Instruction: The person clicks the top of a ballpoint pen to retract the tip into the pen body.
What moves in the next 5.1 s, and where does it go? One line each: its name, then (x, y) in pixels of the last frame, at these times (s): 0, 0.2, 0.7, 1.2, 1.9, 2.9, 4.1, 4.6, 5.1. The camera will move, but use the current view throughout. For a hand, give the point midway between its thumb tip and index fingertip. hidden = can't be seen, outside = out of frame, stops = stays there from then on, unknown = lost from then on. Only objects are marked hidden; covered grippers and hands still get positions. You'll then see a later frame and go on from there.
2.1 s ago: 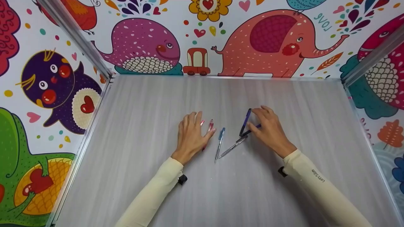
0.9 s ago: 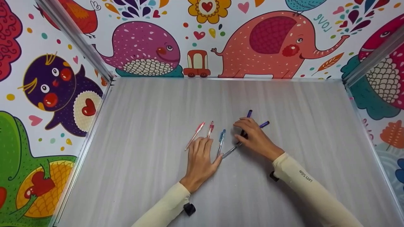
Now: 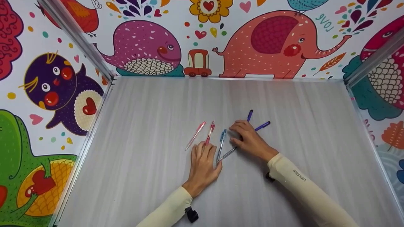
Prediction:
clear pen with light blue top: (221, 146) (221, 146) (221, 146) (220, 148) (224, 136) (242, 140) stops
left hand: (219, 157) (219, 158) (218, 158) (217, 159) (219, 148) (241, 153) stops
right hand: (230, 137) (228, 138) (226, 138) (224, 139) (232, 130) (240, 128) (238, 131) stops

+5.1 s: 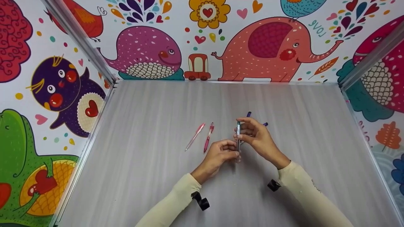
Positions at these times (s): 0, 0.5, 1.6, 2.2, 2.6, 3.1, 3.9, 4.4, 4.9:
clear pen with light blue top: (239, 141) (238, 137) (228, 140) (201, 133) (185, 134) (180, 132) stops
left hand: (240, 153) (234, 150) (219, 144) (196, 139) (181, 140) (176, 138) (178, 139) (180, 137) (205, 145)
right hand: (236, 131) (241, 129) (238, 139) (246, 142) (254, 144) (254, 144) (253, 146) stops

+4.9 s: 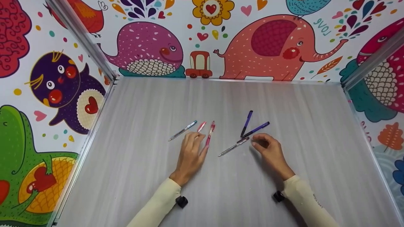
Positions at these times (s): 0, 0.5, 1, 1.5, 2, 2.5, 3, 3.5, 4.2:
clear pen with black top: (234, 147) (234, 147) (234, 147) (234, 146) (236, 146) (236, 145) (238, 146) (237, 148) (238, 154)
left hand: (206, 144) (220, 148) (228, 151) (230, 151) (230, 151) (230, 150) (233, 153) (235, 158) (238, 161)
right hand: (253, 144) (250, 142) (249, 143) (248, 142) (248, 143) (247, 144) (248, 143) (243, 141) (240, 142)

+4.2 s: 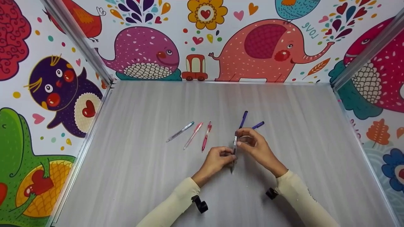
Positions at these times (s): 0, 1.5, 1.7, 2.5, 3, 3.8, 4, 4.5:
right hand: (236, 141) (237, 144) (237, 144) (239, 142) (240, 146) (239, 155) (240, 157) (242, 156)

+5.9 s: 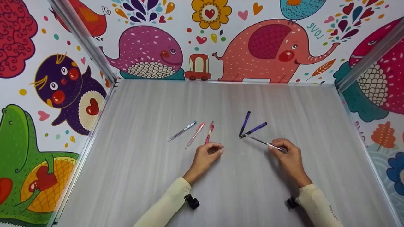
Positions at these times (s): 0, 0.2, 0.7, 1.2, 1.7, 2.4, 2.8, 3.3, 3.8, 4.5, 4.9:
clear pen with black top: (266, 143) (274, 142) (284, 140) stops
left hand: (223, 153) (221, 152) (219, 151) (216, 150) (215, 150) (209, 146) stops
right hand: (270, 150) (277, 148) (288, 147) (289, 149) (289, 149) (268, 147) (252, 145) (238, 140) (231, 139) (226, 134) (221, 132)

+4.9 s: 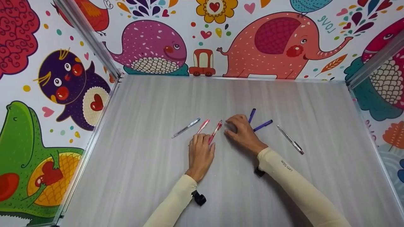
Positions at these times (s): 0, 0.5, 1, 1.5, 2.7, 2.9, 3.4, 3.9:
red pen with red grip: (215, 133) (214, 133) (216, 134) (223, 134) (234, 135) (236, 137) (238, 144) (240, 148)
left hand: (212, 143) (212, 142) (212, 142) (218, 143) (231, 146) (234, 148) (238, 154) (240, 157)
right hand: (225, 129) (221, 128) (223, 128) (231, 128) (240, 128) (240, 129) (238, 133) (240, 136)

